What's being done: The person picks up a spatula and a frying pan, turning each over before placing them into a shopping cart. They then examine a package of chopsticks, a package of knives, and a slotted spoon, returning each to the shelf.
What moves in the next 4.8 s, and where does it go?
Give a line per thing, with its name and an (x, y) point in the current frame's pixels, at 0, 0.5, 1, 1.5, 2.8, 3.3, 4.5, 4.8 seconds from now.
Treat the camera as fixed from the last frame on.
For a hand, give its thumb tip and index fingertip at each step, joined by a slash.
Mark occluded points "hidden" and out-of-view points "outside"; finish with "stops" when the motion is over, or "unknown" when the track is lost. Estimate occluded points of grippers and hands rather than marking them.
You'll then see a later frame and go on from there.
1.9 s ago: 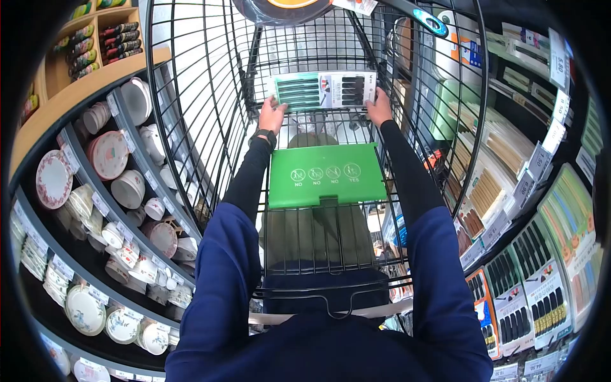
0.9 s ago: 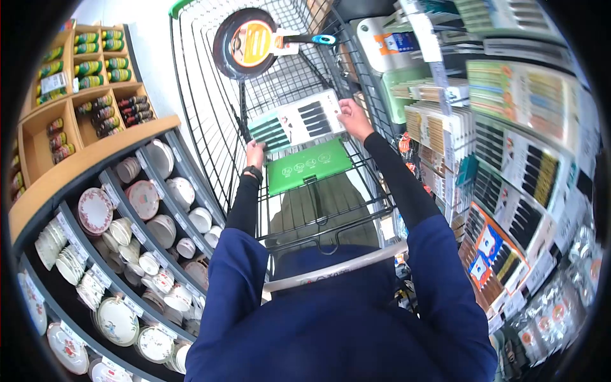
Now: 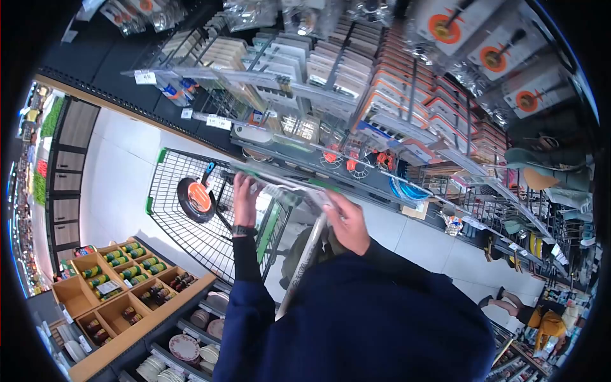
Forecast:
pack of dark teal chopsticks: (284, 185) (353, 163) (351, 163) (333, 144) (328, 135) (330, 138) (331, 128) (329, 129)
left hand: (246, 180)/(244, 169) (341, 172)/(320, 140) (343, 168)/(341, 155) (325, 142)/(321, 122) (320, 124)/(307, 97) (321, 126)/(308, 100) (323, 121)/(311, 97) (319, 120)/(306, 103)
right hand: (327, 207)/(322, 192) (400, 183)/(388, 166) (371, 151)/(370, 142) (361, 136)/(357, 129) (358, 124)/(352, 119) (359, 125)/(353, 122) (359, 121)/(355, 114) (357, 131)/(355, 122)

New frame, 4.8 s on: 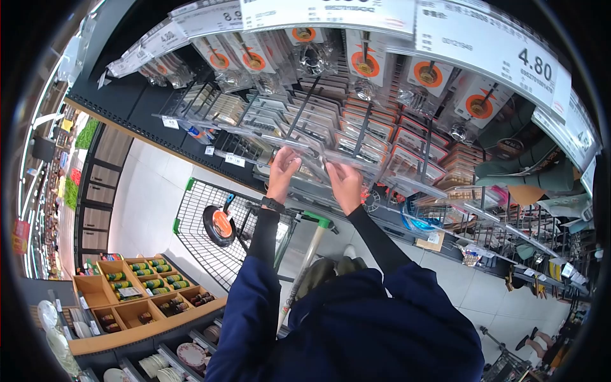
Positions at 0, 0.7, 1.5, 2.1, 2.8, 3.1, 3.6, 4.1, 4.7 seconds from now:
white pack of light green chopsticks: (282, 232) (282, 232) (282, 232) (282, 232) (276, 246) (274, 246) (244, 233) (238, 188) (213, 167)
left hand: (299, 160)/(291, 145) (269, 247)/(264, 239) (233, 264)/(234, 262) (264, 266)/(266, 268) (263, 261)/(258, 264) (263, 262)/(261, 264) (244, 254)/(247, 254) (238, 217)/(243, 216) (212, 198)/(216, 199)
right hand: (329, 167)/(328, 160) (312, 252)/(308, 253) (243, 272)/(243, 273) (274, 226)/(277, 225) (280, 230)/(280, 223) (271, 222)/(271, 220) (223, 217)/(219, 213) (211, 178)/(210, 170) (198, 159)/(199, 151)

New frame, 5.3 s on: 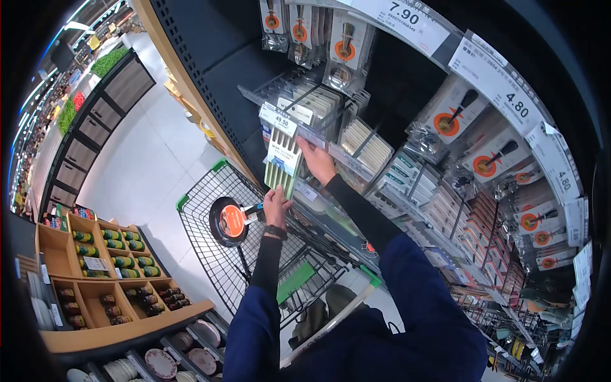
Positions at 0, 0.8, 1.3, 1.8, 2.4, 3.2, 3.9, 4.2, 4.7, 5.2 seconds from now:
white pack of light green chopsticks: (284, 151) (291, 152) (303, 136) hidden hidden hidden hidden hidden hidden hidden
wire shopping cart with green trim: (263, 248) (263, 248) (263, 248) (260, 260) (264, 266) (281, 307) (303, 342) (319, 349) (352, 361) (369, 367)
left hand: (278, 185)/(280, 188) (289, 182)/(288, 181) (274, 260)/(274, 253) (275, 347)/(259, 341) (290, 358)/(269, 352) outside outside outside outside outside
right hand: (298, 139)/(300, 132) (302, 149)/(307, 140) (334, 291)/(329, 290) (331, 302)/(339, 300) (337, 306)/(336, 298) (368, 342)/(365, 340) (385, 378)/(384, 376) (401, 381)/(399, 381) outside outside

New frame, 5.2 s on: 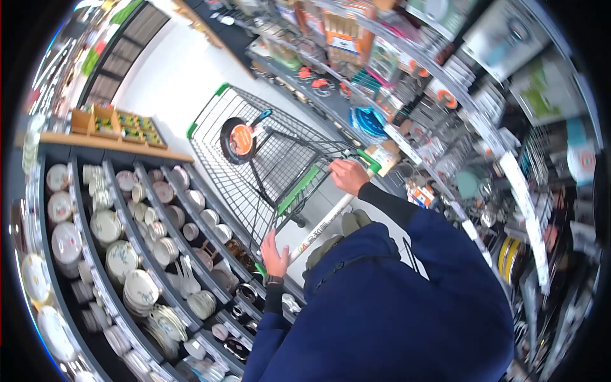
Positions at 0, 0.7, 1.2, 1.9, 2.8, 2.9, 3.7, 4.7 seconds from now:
wire shopping cart with green trim: (268, 164) (313, 208) (336, 223) (379, 233) (407, 260) (411, 264) (424, 268) (437, 260)
left hand: (288, 246)/(274, 228) (323, 275)/(311, 263) (343, 292)/(332, 279) (380, 301)/(370, 291) (410, 314)/(401, 306) (414, 314)/(406, 306) (419, 313)/(410, 305) (451, 286)/(443, 277)
right hand: (336, 172)/(335, 169) (380, 211)/(380, 211) (398, 232)/(399, 232) (430, 243)/(430, 242) (455, 258)/(454, 258) (459, 258)/(458, 258) (472, 255)/(472, 252) (506, 216)/(511, 208)

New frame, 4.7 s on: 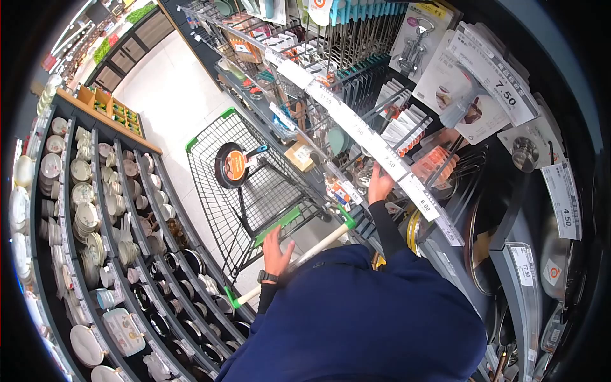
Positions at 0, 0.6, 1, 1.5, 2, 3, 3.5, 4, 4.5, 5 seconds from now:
steel slotted spoon with card label: (377, 172) (373, 178) (341, 183) (303, 187) (302, 202) (295, 201) (296, 202) (295, 204) (298, 203) (302, 204)
left hand: (293, 243)/(279, 227) (299, 243)/(288, 225) (301, 245)/(289, 226) (291, 241)/(281, 221) (310, 257)/(306, 233) (293, 247)/(310, 228) (298, 247)/(300, 238) (294, 241)/(297, 229) (299, 241)/(301, 226) (303, 242)/(303, 226)
right hand: (376, 164)/(387, 157) (373, 170)/(380, 165) (352, 184)/(349, 175) (302, 184)/(301, 170) (302, 182)/(295, 175) (299, 200)/(295, 202) (297, 201)/(300, 204) (298, 207)/(290, 209) (303, 205)/(292, 204) (306, 206)/(294, 204)

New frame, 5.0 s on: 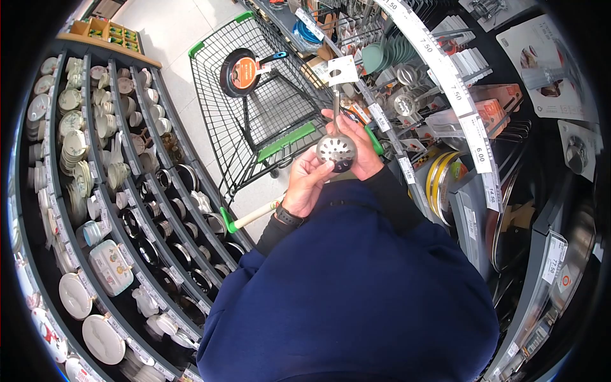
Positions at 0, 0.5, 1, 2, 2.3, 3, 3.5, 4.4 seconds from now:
steel slotted spoon with card label: (337, 114) (334, 112) (336, 110) (333, 97) (331, 93) (247, 118) (272, 124) (280, 123)
left hand: (331, 162)/(332, 141) (331, 160)/(329, 146) (328, 160)/(328, 144) (311, 160)/(318, 155) (307, 157)/(313, 150) (225, 153)/(229, 156) (251, 138)/(251, 140) (256, 135)/(254, 140)
right hand: (341, 118)/(324, 113) (337, 119)/(319, 114) (335, 121)/(324, 120) (317, 125)/(329, 128) (313, 123)/(325, 124) (292, 143)/(294, 142) (298, 146)/(298, 143) (297, 134)/(298, 133)

